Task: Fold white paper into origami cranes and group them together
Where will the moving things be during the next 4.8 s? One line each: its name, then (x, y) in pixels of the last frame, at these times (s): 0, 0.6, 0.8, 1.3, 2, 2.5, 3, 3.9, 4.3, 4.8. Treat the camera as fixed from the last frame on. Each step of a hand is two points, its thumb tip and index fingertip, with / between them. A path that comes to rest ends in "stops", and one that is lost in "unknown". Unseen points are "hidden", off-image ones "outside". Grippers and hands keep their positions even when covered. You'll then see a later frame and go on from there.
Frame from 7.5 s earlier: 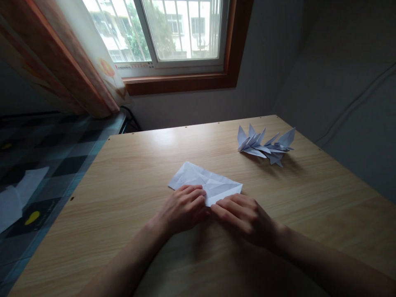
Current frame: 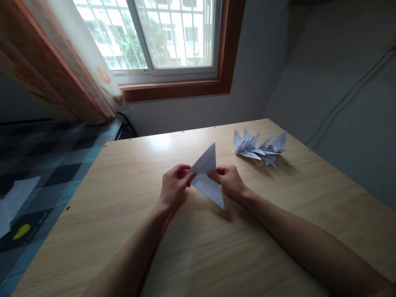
white origami paper sheet: (207, 175) (212, 172) (208, 179) (206, 181) (214, 176) (219, 180) (214, 188) (210, 189) (212, 189) (214, 183)
left hand: (198, 172)/(194, 171) (212, 184)/(200, 161) (220, 199)/(203, 158) (218, 198)/(203, 158) (223, 207)/(208, 161) (226, 216)/(217, 167) (206, 189)/(210, 169) (206, 194)/(207, 175) (211, 202)/(207, 175) (214, 209)/(206, 175)
right hand: (206, 174)/(205, 173) (212, 171)/(217, 173) (209, 187)/(207, 176) (207, 189)/(207, 175) (210, 178)/(218, 167) (216, 171)/(229, 154) (218, 174)/(213, 174) (213, 205)/(211, 179) (219, 204)/(222, 176) (220, 206)/(217, 187)

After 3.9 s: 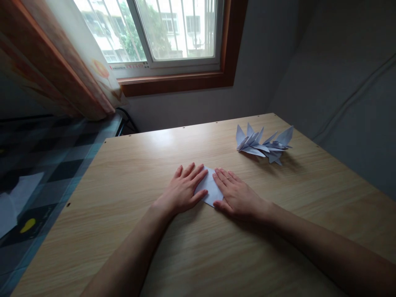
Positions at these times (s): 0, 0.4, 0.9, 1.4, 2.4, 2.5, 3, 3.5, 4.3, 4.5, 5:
white origami paper sheet: (210, 187) (213, 187) (215, 182) (215, 179) (216, 183) (217, 183) (218, 183) (218, 184) (219, 188) stops
left hand: (207, 192)/(208, 172) (211, 201)/(208, 173) (215, 208)/(206, 173) (212, 194)/(207, 197) (208, 185)/(211, 184) (208, 186)/(214, 186) (209, 193)/(214, 189) (212, 192)/(210, 181) (212, 195)/(216, 181) (213, 198)/(217, 180) (217, 205)/(219, 181)
right hand: (214, 204)/(212, 177) (220, 202)/(224, 173) (221, 205)/(218, 186) (224, 198)/(225, 195) (224, 186)/(228, 189) (225, 186)/(228, 188) (232, 190)/(226, 193) (221, 218)/(213, 217) (240, 191)/(226, 189) (238, 190)/(225, 192) (226, 183)/(219, 179)

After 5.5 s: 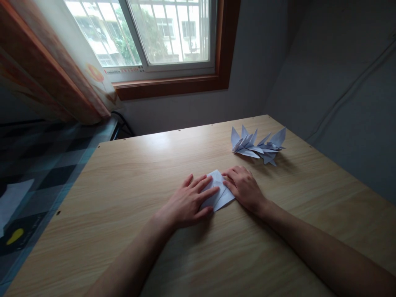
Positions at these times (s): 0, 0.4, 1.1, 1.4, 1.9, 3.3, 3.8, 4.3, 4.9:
left hand: (211, 209)/(219, 189) (218, 217)/(220, 189) (218, 216)/(221, 192) (216, 210)/(220, 195) (219, 221)/(225, 190) (214, 192)/(211, 201) (205, 184)/(207, 178) (204, 193)/(212, 191) (217, 211)/(216, 195)
right hand: (224, 180)/(222, 177) (228, 180)/(222, 175) (223, 182)/(225, 170) (224, 182)/(226, 171) (223, 183)/(226, 169) (218, 193)/(216, 193) (220, 194)/(220, 173) unknown

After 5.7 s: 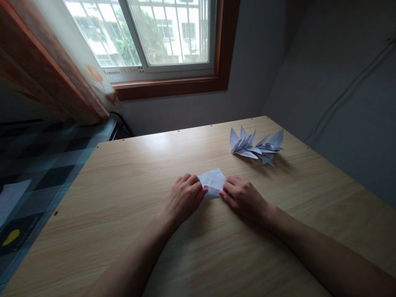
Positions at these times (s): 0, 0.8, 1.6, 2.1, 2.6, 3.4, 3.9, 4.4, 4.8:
white origami paper sheet: (212, 183) (214, 184) (216, 191) (214, 189) (214, 188) (214, 189) (214, 190) (216, 193) (216, 193)
left hand: (207, 189)/(201, 195) (205, 195)/(212, 194) (212, 201)/(213, 187) (211, 207)/(213, 191) (212, 205)/(216, 191) (216, 221)/(214, 186) (215, 221)/(213, 177) (214, 210)/(209, 191) (214, 214)/(211, 191)
right hand: (221, 192)/(225, 196) (224, 198)/(225, 204) (232, 188)/(221, 180) (225, 186)/(217, 183) (222, 186)/(220, 189) (211, 207)/(218, 178) (215, 207)/(215, 191) (221, 195)/(221, 185) (223, 193)/(219, 186)

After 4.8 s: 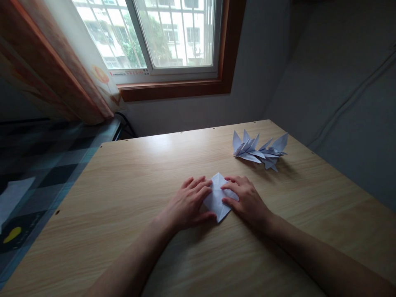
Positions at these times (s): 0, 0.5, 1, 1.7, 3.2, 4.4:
white origami paper sheet: (218, 196) (217, 191) (215, 192) (216, 191) (215, 185) (214, 185)
left hand: (216, 218)/(213, 194) (216, 210)/(208, 199) (213, 207)/(208, 199) (213, 207)/(205, 200) (209, 204)/(221, 203) (208, 190)/(215, 175)
right hand: (225, 197)/(221, 190) (222, 213)/(216, 195) (228, 210)/(218, 202) (233, 205)/(226, 201) (214, 211)/(207, 200) (222, 200)/(219, 197)

